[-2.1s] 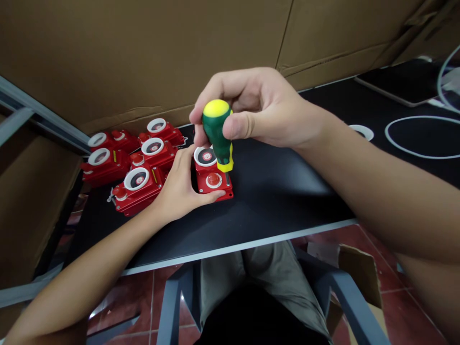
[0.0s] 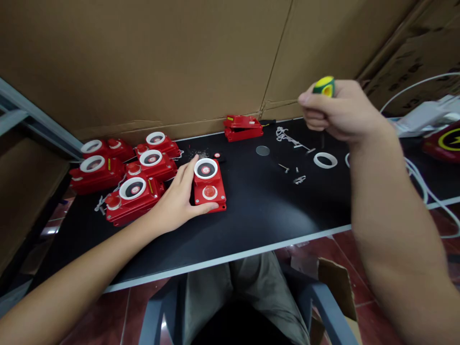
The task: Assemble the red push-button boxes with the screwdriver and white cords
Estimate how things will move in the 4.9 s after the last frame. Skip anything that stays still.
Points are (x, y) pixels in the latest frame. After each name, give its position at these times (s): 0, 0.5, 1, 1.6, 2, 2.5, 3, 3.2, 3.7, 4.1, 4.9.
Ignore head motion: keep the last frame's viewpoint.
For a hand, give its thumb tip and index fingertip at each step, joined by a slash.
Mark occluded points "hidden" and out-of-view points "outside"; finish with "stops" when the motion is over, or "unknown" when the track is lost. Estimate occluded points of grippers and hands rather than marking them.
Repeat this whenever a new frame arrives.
green and yellow screwdriver: (323, 103) (305, 149) (293, 138) (248, 172) (251, 165) (250, 171) (250, 170) (250, 170) (252, 170) (273, 141) (248, 143)
small metal screw: (297, 170) (298, 173) (278, 173) (251, 175) (230, 175) (228, 180) stops
left hand: (215, 204)/(201, 154) (218, 207)/(205, 159) (206, 201)/(210, 162) (208, 193)/(203, 167) (212, 193)/(203, 169) (211, 194)/(202, 170) (211, 195)/(201, 170) (212, 195)/(202, 171) (211, 195)/(203, 172) (214, 194)/(206, 176) (214, 195)/(204, 178)
right hand: (295, 101)/(313, 108) (290, 169)/(303, 161) (284, 153)/(289, 148) (238, 178)/(227, 177) (237, 174)/(228, 173) (235, 179)/(228, 179) (233, 180)/(226, 178) (230, 182)/(225, 178) (233, 182)/(235, 180) (260, 119)/(262, 139) (224, 117)/(245, 137)

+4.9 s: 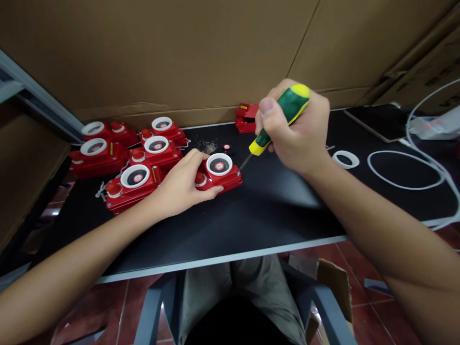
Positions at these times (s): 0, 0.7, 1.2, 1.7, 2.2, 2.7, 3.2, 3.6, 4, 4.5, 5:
green and yellow screwdriver: (271, 130) (272, 131) (244, 127) (251, 131) (252, 134) (253, 132) (259, 135) (253, 133) (249, 131) (253, 130) (250, 133)
left hand: (222, 188)/(212, 169) (221, 187)/(212, 168) (220, 189)/(213, 164) (219, 187)/(213, 158) stops
right hand: (248, 94)/(265, 123) (251, 102)/(268, 125) (225, 124)/(229, 112) (257, 135)/(238, 114) (241, 158)/(236, 139) (252, 140)/(236, 128) (242, 163)/(242, 135) (252, 147)/(236, 132) (244, 153)/(235, 127) (254, 141)/(234, 123) (246, 148)/(238, 124)

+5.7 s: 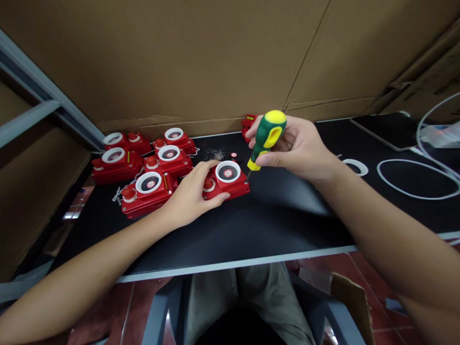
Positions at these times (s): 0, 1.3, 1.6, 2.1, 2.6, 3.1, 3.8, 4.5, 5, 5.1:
green and yellow screwdriver: (262, 145) (252, 148) (259, 144) (265, 144) (263, 144) (262, 146) (259, 150) (260, 147) (256, 148) (256, 148)
right hand: (250, 171)/(247, 142) (254, 164)/(235, 143) (244, 168)/(242, 142) (264, 152)/(245, 123) (250, 164)/(250, 134) (260, 160)/(242, 134) (259, 162)/(245, 137) (256, 163)/(248, 140) (257, 160)/(238, 141) (255, 159)/(240, 140)

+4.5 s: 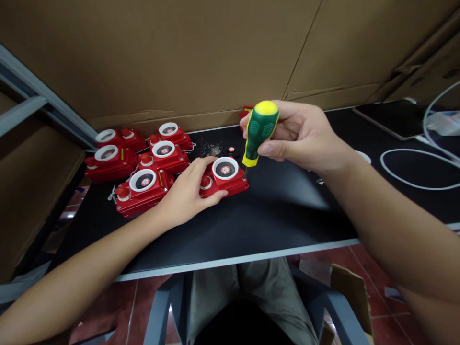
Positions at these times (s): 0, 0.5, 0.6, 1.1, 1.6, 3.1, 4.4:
right hand: (252, 157)/(243, 132) (252, 153)/(233, 133) (251, 153)/(235, 132) (243, 162)/(243, 125) (253, 149)/(238, 123) (247, 166)/(251, 126) (248, 168)/(248, 131)

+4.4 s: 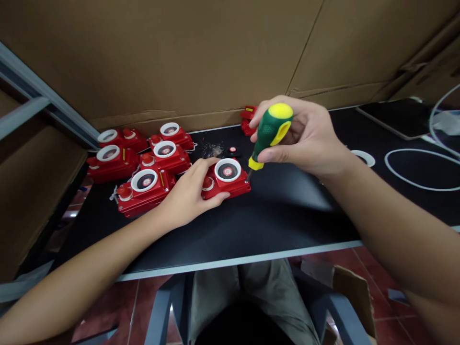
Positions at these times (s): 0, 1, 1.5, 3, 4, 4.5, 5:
green and yellow screwdriver: (266, 140) (267, 143) (263, 144) (265, 142) (367, 68) (312, 149) (303, 147)
right hand: (249, 169)/(249, 131) (258, 165)/(247, 133) (251, 163)/(251, 135) (249, 171)/(255, 130) (337, 77)/(341, 67) (306, 171)/(316, 161) (301, 162)/(309, 160)

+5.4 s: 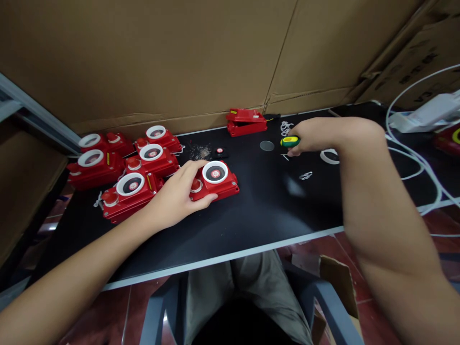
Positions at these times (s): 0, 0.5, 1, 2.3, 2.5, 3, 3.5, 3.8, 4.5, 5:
green and yellow screwdriver: (293, 142) (284, 149) (252, 153) (241, 158) (241, 158) (241, 161) (245, 154) (267, 117) (253, 127) (231, 137)
small metal screw: (285, 157) (282, 159) hidden (225, 170) stops
left hand: (214, 194)/(211, 167) (214, 194)/(211, 168) (206, 199)/(210, 172) stops
right hand: (288, 157)/(294, 151) (283, 162)/(294, 159) (248, 169)/(247, 166) (227, 173)/(229, 171) (228, 174)/(230, 172) (229, 172)/(231, 172) (228, 167)/(229, 163) (253, 95)/(250, 118) (234, 119)/(241, 128) (229, 156)/(220, 141)

